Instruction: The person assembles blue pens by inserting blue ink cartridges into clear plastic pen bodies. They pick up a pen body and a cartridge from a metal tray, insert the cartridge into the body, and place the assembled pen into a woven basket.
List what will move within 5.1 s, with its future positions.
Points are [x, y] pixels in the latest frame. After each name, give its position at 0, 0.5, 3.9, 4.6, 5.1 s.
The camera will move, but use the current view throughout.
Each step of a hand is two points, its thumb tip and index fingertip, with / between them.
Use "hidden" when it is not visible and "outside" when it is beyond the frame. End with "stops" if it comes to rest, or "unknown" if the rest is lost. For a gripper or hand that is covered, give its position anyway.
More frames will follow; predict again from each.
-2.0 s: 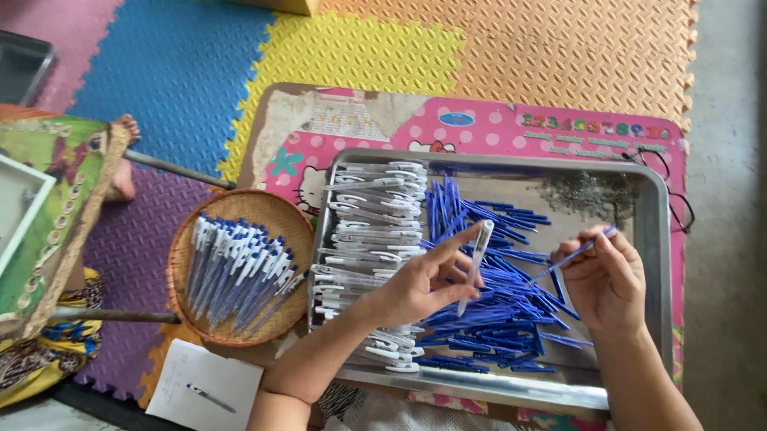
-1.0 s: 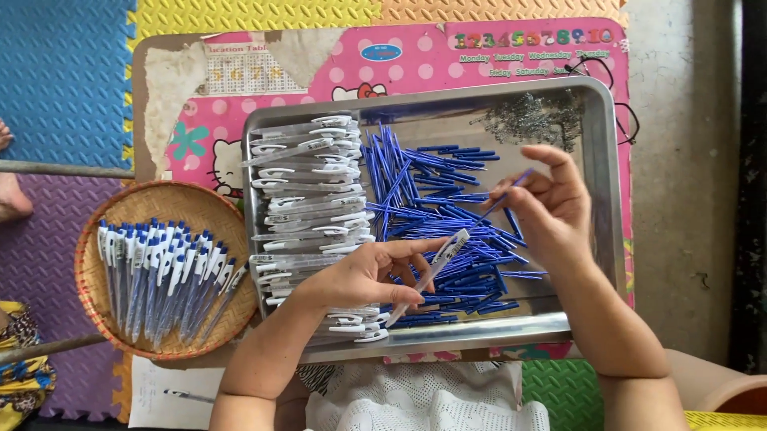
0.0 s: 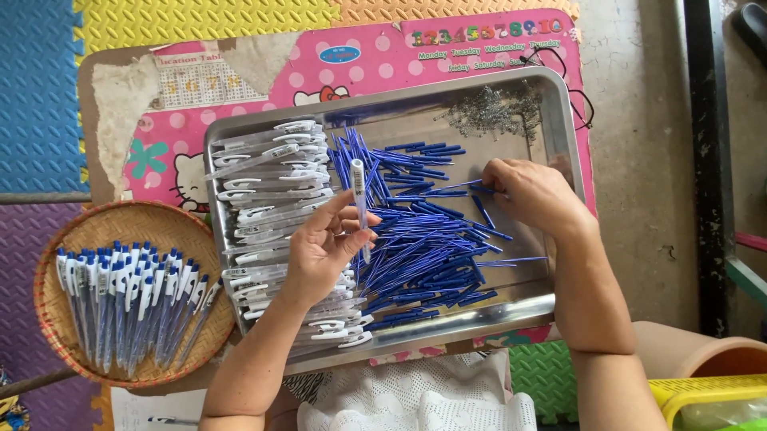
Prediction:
clear pen body with white clip: [362, 208] [378, 224] [442, 252] [442, 250] [420, 242]
dark blue pen push button: [482, 188] [456, 218] [476, 205] hidden hidden
left hand: [366, 237]/[358, 190] [382, 252]/[377, 202] unknown
right hand: [497, 199]/[494, 184] [462, 230]/[447, 215] [472, 219]/[454, 216] [467, 225]/[450, 218] [462, 210]/[439, 210]

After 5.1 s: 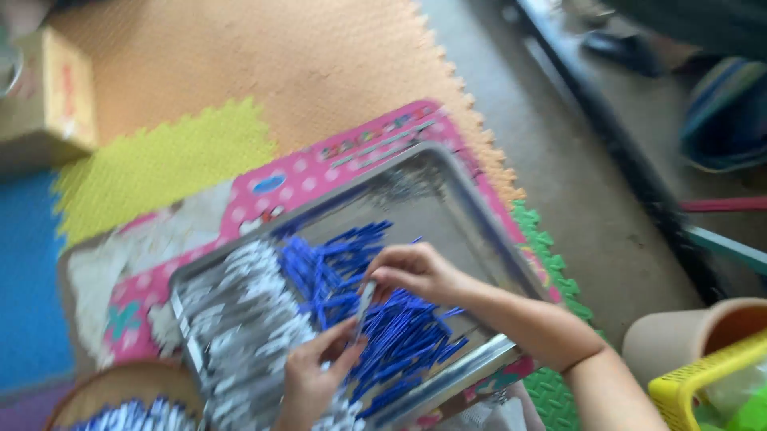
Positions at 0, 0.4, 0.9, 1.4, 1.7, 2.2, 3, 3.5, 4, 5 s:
clear pen body with white clip: [362, 314] [370, 316] [372, 326] [372, 325] [371, 325] [374, 324] [372, 323] [366, 321] [373, 323] [369, 312]
left hand: [363, 346]/[358, 321] [366, 353]/[368, 322] [367, 364]/[373, 333] [367, 364]/[372, 333] [369, 364]/[372, 333] [370, 364]/[376, 335] [370, 364]/[371, 330] [366, 362]/[366, 330] [370, 365]/[374, 334] [367, 341]/[363, 320]
right hand: [377, 276]/[363, 281] [382, 268]/[375, 271] [388, 274]/[378, 278] [389, 276]/[381, 277] [386, 278]/[378, 279] [390, 283]/[377, 281] [389, 277]/[375, 281] [389, 292]/[374, 283] [390, 272]/[385, 273] [361, 324]/[338, 305]

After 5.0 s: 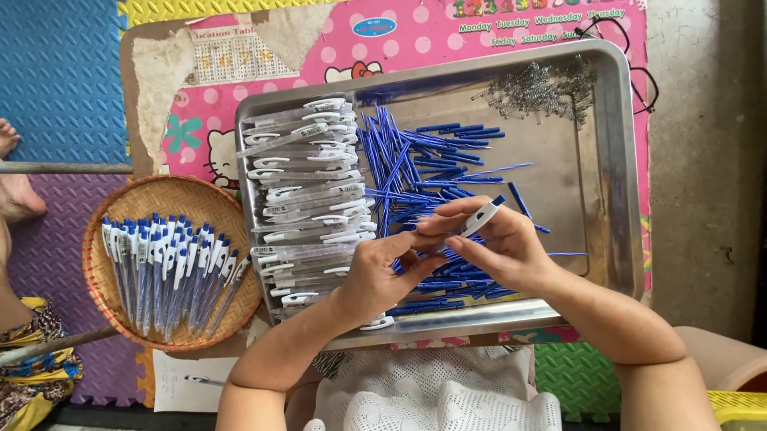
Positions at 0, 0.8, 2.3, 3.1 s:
left hand: [443, 262]/[448, 239] [437, 246]/[442, 235] [347, 190]/[339, 182] [470, 170]/[463, 167]
right hand: [450, 244]/[433, 214] [450, 234]/[441, 214] [517, 164]/[509, 148] [477, 214]/[469, 191]

